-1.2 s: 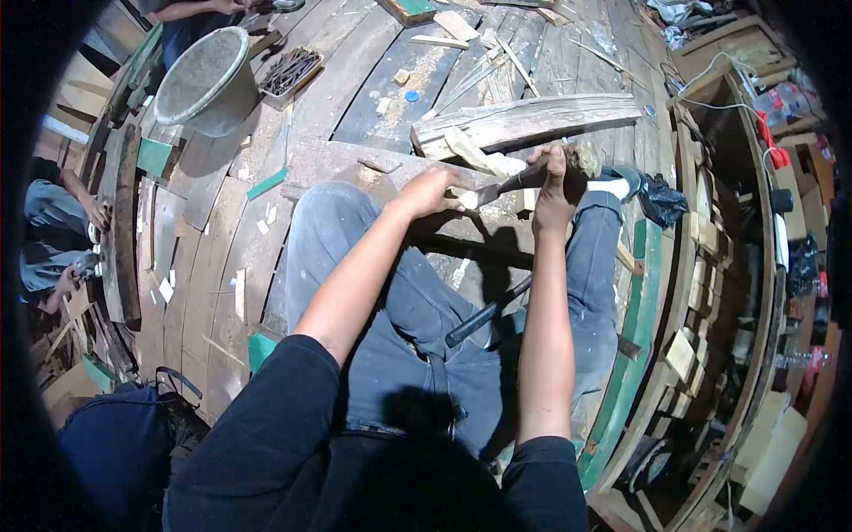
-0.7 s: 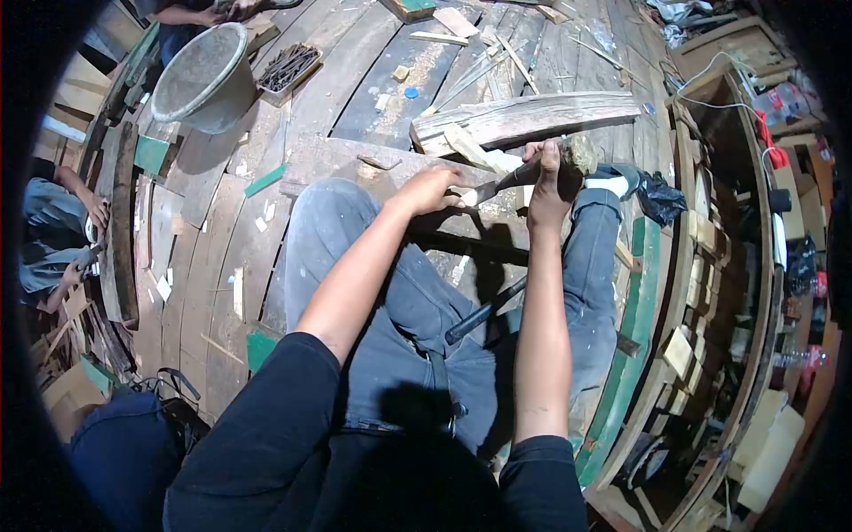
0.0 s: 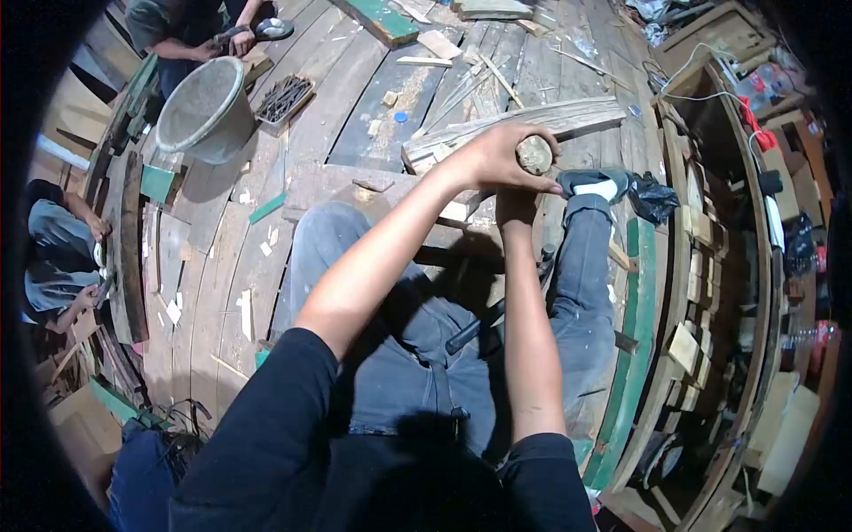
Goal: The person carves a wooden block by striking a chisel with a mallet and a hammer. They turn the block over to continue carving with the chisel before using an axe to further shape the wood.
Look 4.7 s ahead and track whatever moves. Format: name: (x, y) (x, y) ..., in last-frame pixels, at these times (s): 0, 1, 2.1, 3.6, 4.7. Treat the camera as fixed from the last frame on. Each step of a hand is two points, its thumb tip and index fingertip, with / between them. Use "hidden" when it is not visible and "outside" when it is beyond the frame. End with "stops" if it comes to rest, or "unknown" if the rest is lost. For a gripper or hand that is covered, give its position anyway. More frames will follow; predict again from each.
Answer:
wooden-handled chisel: (531, 161) (511, 157) (501, 153) (516, 169) (493, 162)
black-handled claw hammer: (493, 314) (516, 311) hidden (627, 150) (532, 307)
left hand: (550, 190)/(554, 154) (531, 184)/(529, 157) (520, 178)/(516, 162) (531, 198)/(530, 168) (519, 178)/(515, 152)
right hand: (490, 169)/(505, 147) (525, 285)/(525, 283) unknown

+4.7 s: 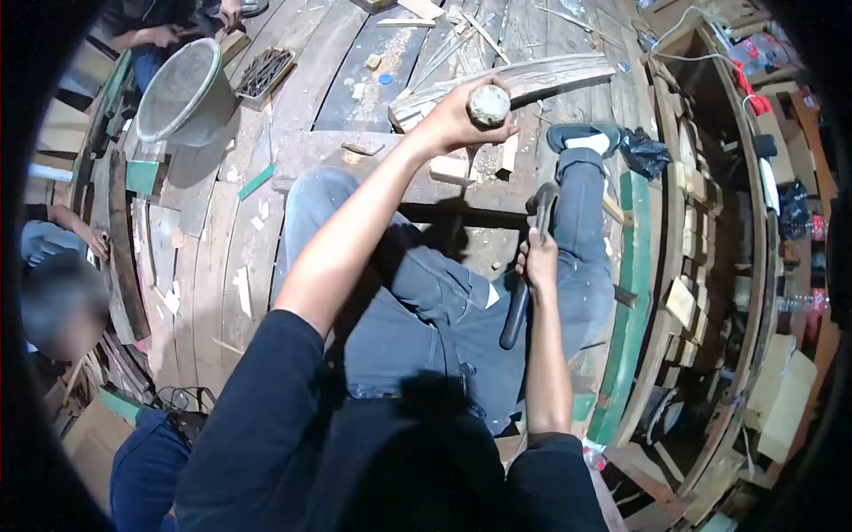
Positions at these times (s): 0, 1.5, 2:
wooden-handled chisel: (485, 114) (535, 156) (533, 153)
black-handled claw hammer: (530, 259) (574, 215) (574, 215)
left hand: (512, 129)/(507, 104) (446, 174)/(457, 159) (446, 174)/(459, 157)
right hand: (537, 222)/(533, 237) (534, 140)/(542, 136) (532, 135)/(539, 133)

